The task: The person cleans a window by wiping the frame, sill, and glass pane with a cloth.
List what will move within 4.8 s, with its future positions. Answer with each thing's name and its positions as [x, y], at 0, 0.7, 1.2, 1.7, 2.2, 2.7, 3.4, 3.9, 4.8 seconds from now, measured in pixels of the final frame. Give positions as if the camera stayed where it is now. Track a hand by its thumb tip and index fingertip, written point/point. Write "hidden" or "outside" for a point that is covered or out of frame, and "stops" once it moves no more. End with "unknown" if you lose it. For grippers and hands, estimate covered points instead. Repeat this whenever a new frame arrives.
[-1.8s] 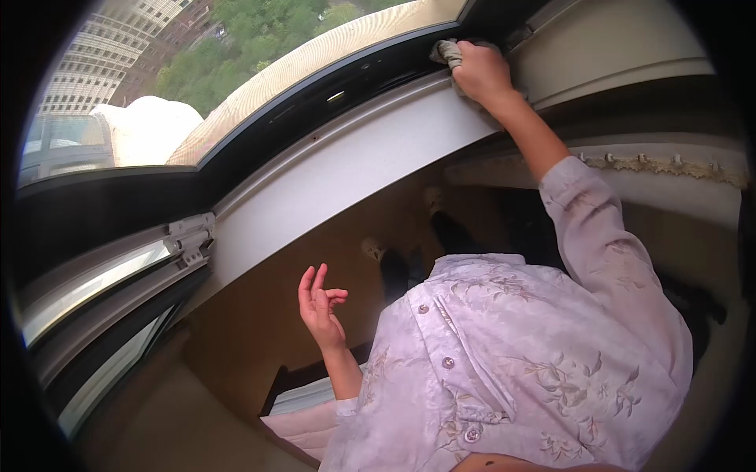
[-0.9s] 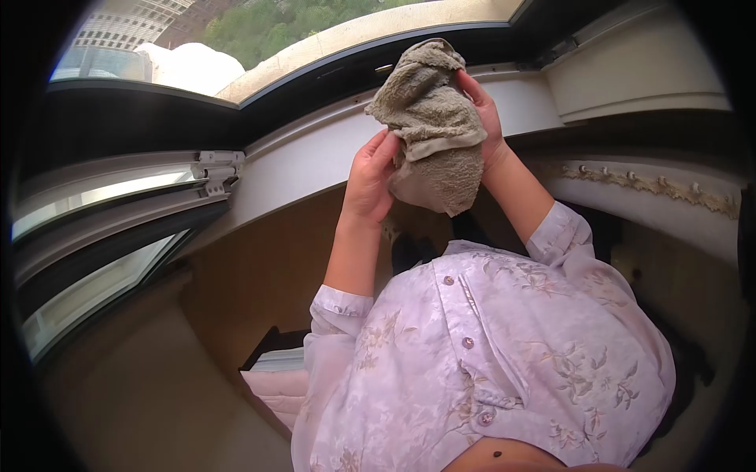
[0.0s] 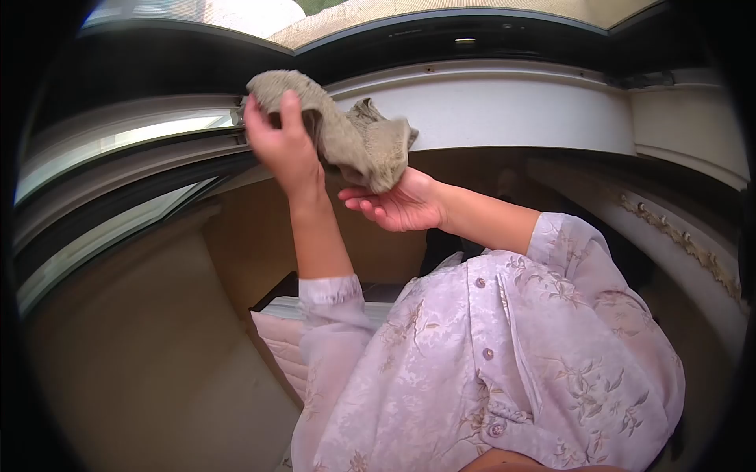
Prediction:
gray-green cleaning cloth: [343, 130] [355, 128] [371, 114] [323, 132] [321, 162] [339, 163] [370, 94] [408, 161] [452, 161]
left hand: [291, 90]/[273, 79] [316, 94]/[305, 77] [311, 75]/[323, 61] [318, 73]/[313, 58] [323, 82]/[325, 68] [339, 73]/[341, 71] [437, 55]/[435, 57] [444, 54]/[441, 58] [483, 51]/[481, 52]
right hand: [367, 163]/[346, 188] [366, 154]/[359, 166] [446, 154]/[449, 179] [315, 138]/[315, 127] [322, 145]/[318, 124] [328, 143]/[318, 132] [394, 134]/[387, 112] [407, 138]/[397, 117] [458, 128]/[448, 106]

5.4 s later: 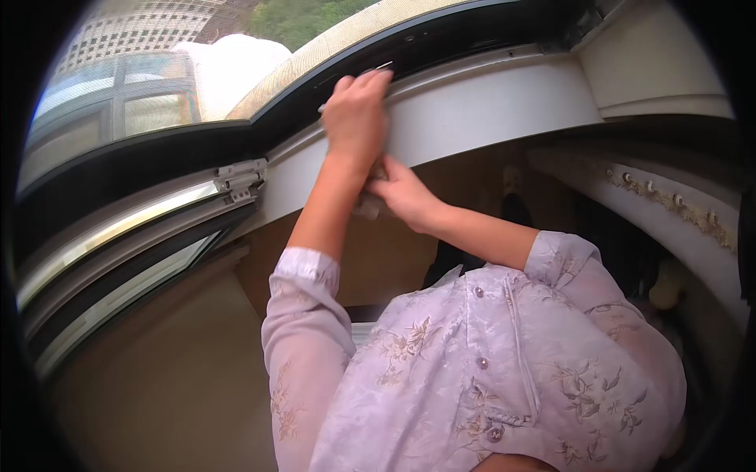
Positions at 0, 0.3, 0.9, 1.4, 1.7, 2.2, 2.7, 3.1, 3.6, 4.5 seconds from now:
gray-green cleaning cloth: [373, 186] [317, 190] [304, 207] [304, 211] [303, 190] [319, 190] [377, 168] [383, 171] [392, 167] [387, 163]
left hand: [372, 94]/[387, 77] [286, 130]/[287, 121] [278, 141]/[280, 142] [269, 147]/[271, 148] [260, 151]/[254, 144] [280, 141]/[281, 124] [375, 101]/[367, 77] [388, 109]/[381, 68] [414, 110]/[387, 71] [375, 83]/[376, 83]
right hand: [362, 179]/[356, 160] [311, 202]/[301, 192] [307, 223]/[299, 199] [309, 219]/[298, 197] [319, 207]/[306, 182] [339, 209]/[329, 180] [395, 196]/[385, 166] [400, 200]/[389, 168] [396, 203]/[389, 170] [400, 183]/[386, 155]

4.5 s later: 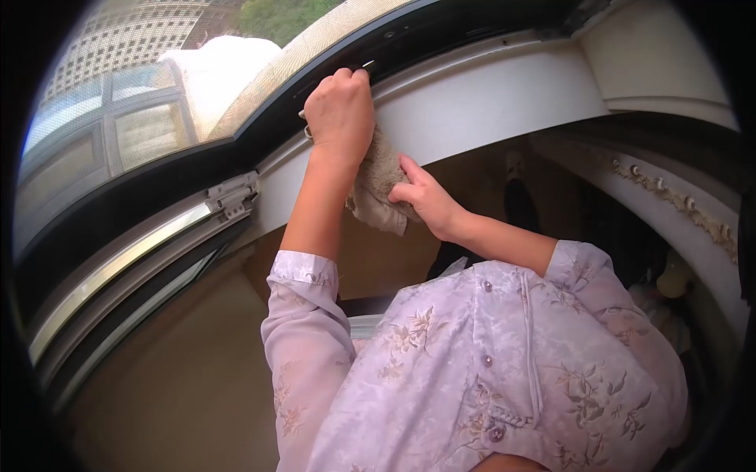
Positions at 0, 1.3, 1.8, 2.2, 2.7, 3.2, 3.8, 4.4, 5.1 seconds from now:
gray-green cleaning cloth: [378, 172] [372, 178] [395, 170] [350, 180] [383, 158] [388, 150] [344, 176] [311, 197] [321, 211]
left hand: [357, 88]/[358, 87] [371, 89]/[369, 77] [419, 71]/[423, 50] [324, 113]/[334, 85] [372, 75]/[387, 57] [392, 63]/[403, 56] [330, 97]/[333, 87] [268, 146]/[267, 136] [283, 133]/[282, 133]
right hand: [393, 193]/[377, 162] [387, 195]/[371, 166] [405, 185]/[393, 154] [358, 220]/[348, 182] [379, 189]/[372, 152] [385, 173]/[381, 137] [349, 210]/[340, 167] [322, 217]/[314, 196] [323, 226]/[316, 193]

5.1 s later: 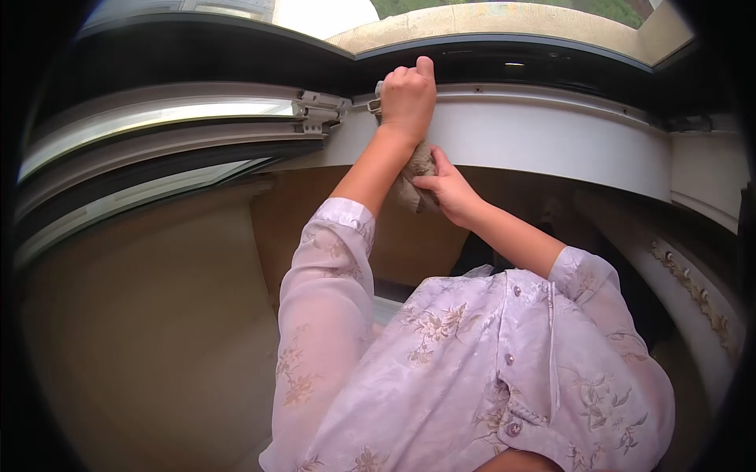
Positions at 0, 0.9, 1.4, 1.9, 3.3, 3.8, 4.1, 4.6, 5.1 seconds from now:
gray-green cleaning cloth: [416, 166] [439, 173] [466, 178] [550, 159] hidden [630, 166] [661, 126] [513, 112] [537, 160]
left hand: [415, 78]/[415, 77] [460, 80]/[460, 75] [504, 109]/[514, 100] [581, 101]/[585, 97] unknown
right hand: [413, 180]/[413, 149] [433, 184]/[432, 150] [458, 197]/[464, 161] [535, 187]/[541, 152] unknown

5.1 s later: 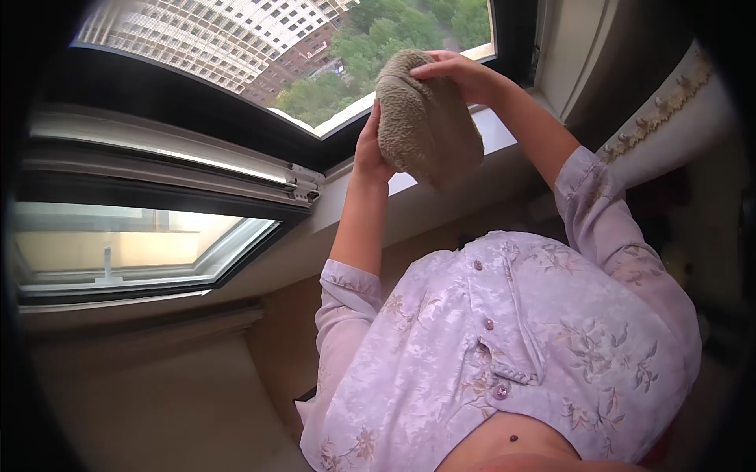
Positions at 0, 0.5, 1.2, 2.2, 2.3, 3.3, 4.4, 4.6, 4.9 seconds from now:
gray-green cleaning cloth: [428, 120] [430, 130] [409, 137] [256, 34] [353, 102] outside hidden hidden [436, 12]
left hand: [370, 101]/[405, 93] [404, 121]/[363, 107] [382, 121]/[356, 105] [274, 56]/[276, 28] [347, 118]/[356, 100] outside unknown
right hand: [416, 72]/[400, 71] [450, 106]/[414, 113] [427, 107]/[411, 113] [490, 121]/[490, 108] [489, 121]/[490, 107] [491, 122]/[492, 109] [496, 117]/[498, 105] [494, 119]/[499, 105] [485, 130]/[488, 117]

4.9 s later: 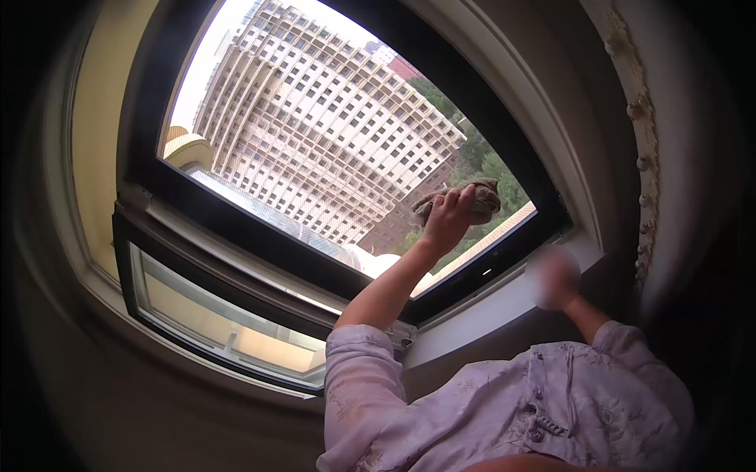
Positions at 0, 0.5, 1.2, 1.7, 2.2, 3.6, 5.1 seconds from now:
gray-green cleaning cloth: [467, 202] [254, 70] [304, 43] [312, 68] [480, 196] [279, 199] [201, 152]
left hand: [466, 215]/[469, 208] [269, 97]/[263, 83] [315, 61]/[312, 52] [328, 81]/[324, 76] [459, 209]/[468, 207] [275, 212]/[264, 198] [203, 144]/[197, 149]

